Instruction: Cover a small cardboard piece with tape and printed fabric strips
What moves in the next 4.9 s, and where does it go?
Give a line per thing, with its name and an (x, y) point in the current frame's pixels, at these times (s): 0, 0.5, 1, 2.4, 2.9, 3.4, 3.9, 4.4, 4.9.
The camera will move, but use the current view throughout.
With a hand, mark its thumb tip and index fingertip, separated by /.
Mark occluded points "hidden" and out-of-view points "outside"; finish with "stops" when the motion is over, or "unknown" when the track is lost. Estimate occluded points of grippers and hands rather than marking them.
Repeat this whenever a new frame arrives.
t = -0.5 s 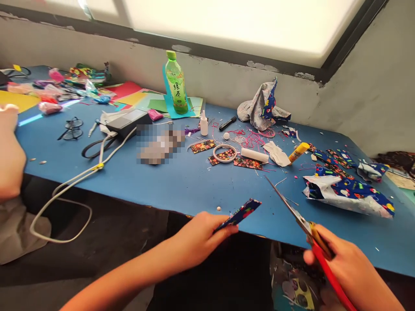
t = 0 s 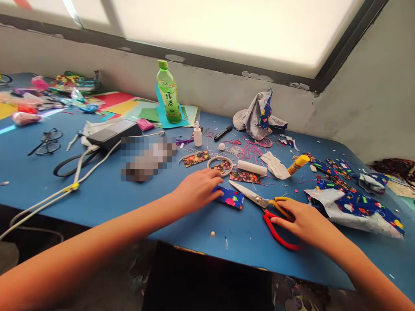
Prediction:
cardboard piece covered in printed fabric: (229, 198) (237, 211) (220, 199) (225, 202) stops
scissors with red and yellow handles: (265, 204) (256, 196) stops
left hand: (223, 194)/(224, 186) (233, 211)/(234, 216) (234, 222)/(228, 220) (233, 211)/(228, 217) (229, 208)/(226, 214) (228, 208)/(224, 214) (228, 208)/(229, 211) (229, 209)/(230, 211) (231, 209)/(229, 215)
right hand: (273, 216)/(273, 209) (248, 218)/(245, 215) (237, 216)/(235, 216) (246, 222)/(239, 218) (246, 219)/(239, 224) (243, 210)/(237, 206) (234, 205)/(234, 208) (241, 215)/(235, 216) (241, 216)/(236, 218)

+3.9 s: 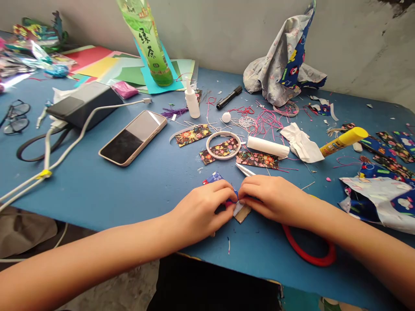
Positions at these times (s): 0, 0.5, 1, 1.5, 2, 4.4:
scissors with red and yellow handles: (276, 197) (276, 197) (276, 197) (276, 197) (276, 197) (286, 210)
left hand: (233, 205)/(235, 208) (235, 206)/(237, 206) (238, 206)/(235, 212) (237, 201)/(234, 209) (230, 197)/(228, 203) unknown
right hand: (242, 200)/(242, 202) (251, 216)/(243, 214) (251, 217)/(244, 215) (249, 220)/(242, 211) (250, 225)/(243, 213) (291, 200)/(285, 193)

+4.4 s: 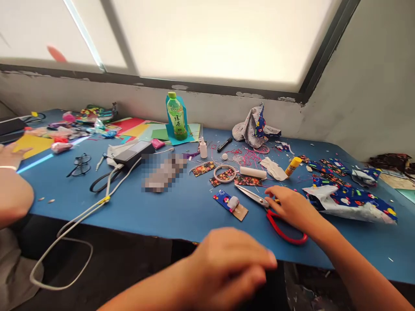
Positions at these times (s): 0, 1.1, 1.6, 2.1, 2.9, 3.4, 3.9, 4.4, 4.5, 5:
scissors with red and yellow handles: (267, 205) (267, 204) (267, 204) (267, 204) (267, 204) (268, 204) (276, 205) (279, 209) (275, 210) (260, 210)
thin white tape roll: (224, 174) (229, 173) (226, 171) (223, 175) (224, 175) (218, 227) (216, 219) (213, 210) (214, 205) (213, 204)
right hand: (267, 197)/(264, 195) (237, 175)/(233, 173) (244, 165)/(240, 166) (261, 140)/(260, 139) (274, 175)/(269, 172) (280, 218)/(279, 208) (287, 219)/(290, 208) (283, 227)/(288, 202) (280, 228)/(284, 202) (269, 221)/(271, 202)

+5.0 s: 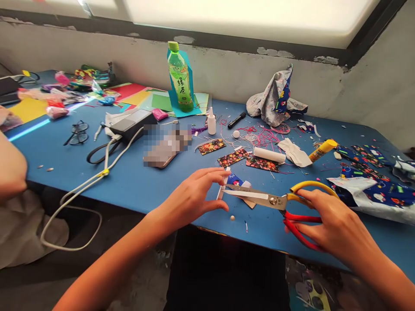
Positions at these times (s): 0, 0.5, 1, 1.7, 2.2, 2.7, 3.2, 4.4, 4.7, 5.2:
scissors with red and yellow handles: (279, 203) (276, 202) (278, 205) (277, 204) (275, 206) (311, 199) (302, 195) (298, 198) stops
thin white tape roll: (222, 189) (222, 190) (222, 190) (220, 192) (217, 198) (213, 200) stops
short piece of white tape: hidden hidden hidden hidden hidden (228, 175) (258, 192) (251, 191) (248, 192) (246, 192)
left hand: (229, 208)/(224, 187) (229, 208)/(224, 187) (231, 205)/(227, 185) (227, 181)/(231, 181) (229, 183)/(231, 185) (231, 176)/(233, 175) (258, 191)/(259, 193) (241, 182)/(247, 175) stops
right hand: (289, 217)/(294, 194) (294, 213)/(294, 196) (296, 214)/(297, 200) (289, 218)/(293, 199) (286, 216)/(289, 201) (322, 214)/(325, 203) (312, 203)/(315, 196) (249, 190)/(259, 187) (249, 190)/(258, 187) (249, 193)/(254, 188)

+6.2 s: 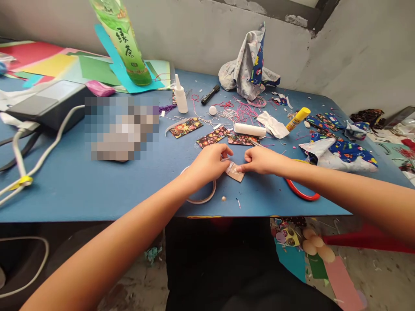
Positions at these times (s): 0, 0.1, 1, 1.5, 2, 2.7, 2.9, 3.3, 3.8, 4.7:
scissors with red and yellow handles: (283, 166) (283, 166) (283, 166) (283, 166) (283, 166) (291, 183) (293, 197) (284, 197) (287, 196) (299, 177)
thin white tape roll: (198, 185) (198, 185) (198, 185) (198, 185) (192, 179) (213, 178) (223, 187) stops
left hand: (227, 162)/(231, 157) (228, 162)/(232, 157) (229, 161)/(233, 157) (223, 164)/(223, 159) (198, 197)/(213, 193) (220, 195)/(212, 181) (218, 199)/(216, 183) (221, 207)/(223, 183) (230, 206)/(233, 187) (235, 201)/(239, 176)
right hand: (236, 172)/(248, 163) (237, 170)/(248, 165) (248, 165)/(246, 166) (236, 186)/(232, 185) (301, 183)/(303, 172) (301, 208)/(304, 184) (301, 225)/(302, 189) (305, 214)/(300, 187) (316, 211)/(307, 185) (322, 188)/(316, 173)

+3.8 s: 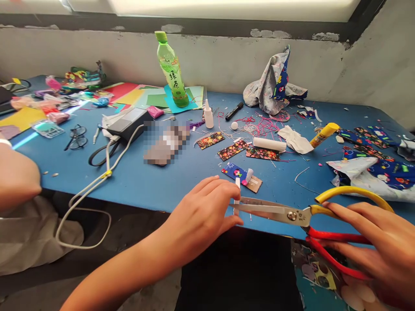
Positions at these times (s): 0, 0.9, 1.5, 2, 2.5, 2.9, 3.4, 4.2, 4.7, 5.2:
scissors with red and yellow handles: (299, 217) (319, 199) (315, 186) stops
thin white tape roll: (237, 198) (238, 200) (205, 169) (201, 165) stops
short piece of white tape: hidden hidden (194, 168) (269, 211) (262, 186) (252, 181) (247, 181) stops
left hand: (237, 216)/(240, 199) (243, 213)/(246, 189) (203, 166)/(204, 153) (264, 204)/(264, 206) (256, 179)/(254, 163) (241, 173)/(245, 166) (238, 174)/(243, 164) (237, 174)/(242, 169) (236, 174)/(242, 171) (239, 175)/(243, 172)
right hand: (334, 241)/(325, 209) (349, 217)/(343, 198) (336, 202)/(338, 190) (270, 207)/(267, 203) (260, 186)/(263, 185) (249, 182)/(257, 179) (246, 185)/(253, 179) (249, 186)/(249, 182) (249, 183)/(251, 180) (249, 186)/(245, 185)

